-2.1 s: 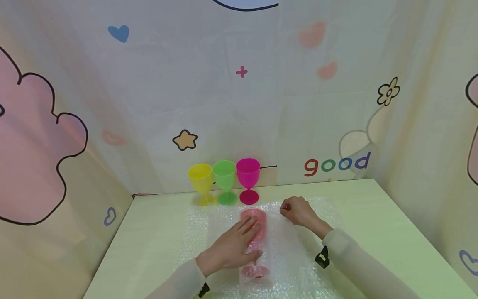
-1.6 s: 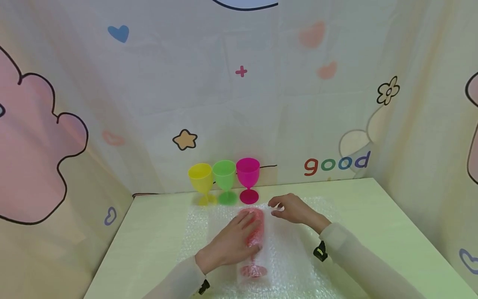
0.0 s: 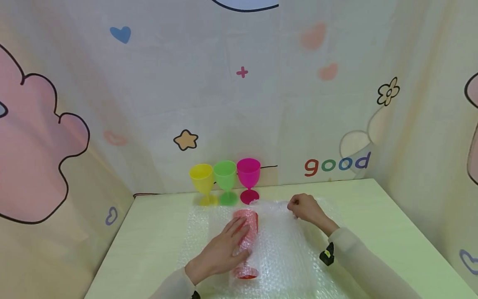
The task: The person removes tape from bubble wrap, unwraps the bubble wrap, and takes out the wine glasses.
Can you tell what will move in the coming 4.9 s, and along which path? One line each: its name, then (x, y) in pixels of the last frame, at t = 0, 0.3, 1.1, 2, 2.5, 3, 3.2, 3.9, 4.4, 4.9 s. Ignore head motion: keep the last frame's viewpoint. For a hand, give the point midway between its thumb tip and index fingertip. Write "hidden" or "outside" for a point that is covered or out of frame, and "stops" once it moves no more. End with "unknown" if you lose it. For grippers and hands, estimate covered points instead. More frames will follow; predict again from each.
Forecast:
red plastic wine glass: (246, 242) (247, 241) (245, 242) (235, 242) (230, 242) (230, 242) (231, 242) (223, 243) stops
left hand: (253, 231) (253, 230) (257, 233) (229, 233) (219, 239) (221, 234) (226, 237) (217, 241) (215, 238) (229, 259)
right hand: (288, 203) (290, 202) (274, 242) (279, 242) (281, 242) (275, 238) (274, 236) (276, 236) (278, 241) (278, 246)

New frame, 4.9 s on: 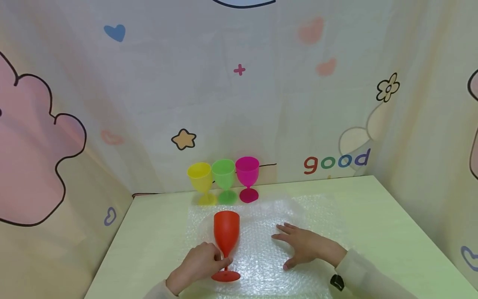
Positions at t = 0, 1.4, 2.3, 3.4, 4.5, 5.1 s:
red plastic wine glass: (226, 243) (199, 229) (162, 209) (160, 193) (173, 195) (177, 194)
left hand: (228, 258) (208, 247) (183, 224) (182, 207) (188, 205) (191, 207)

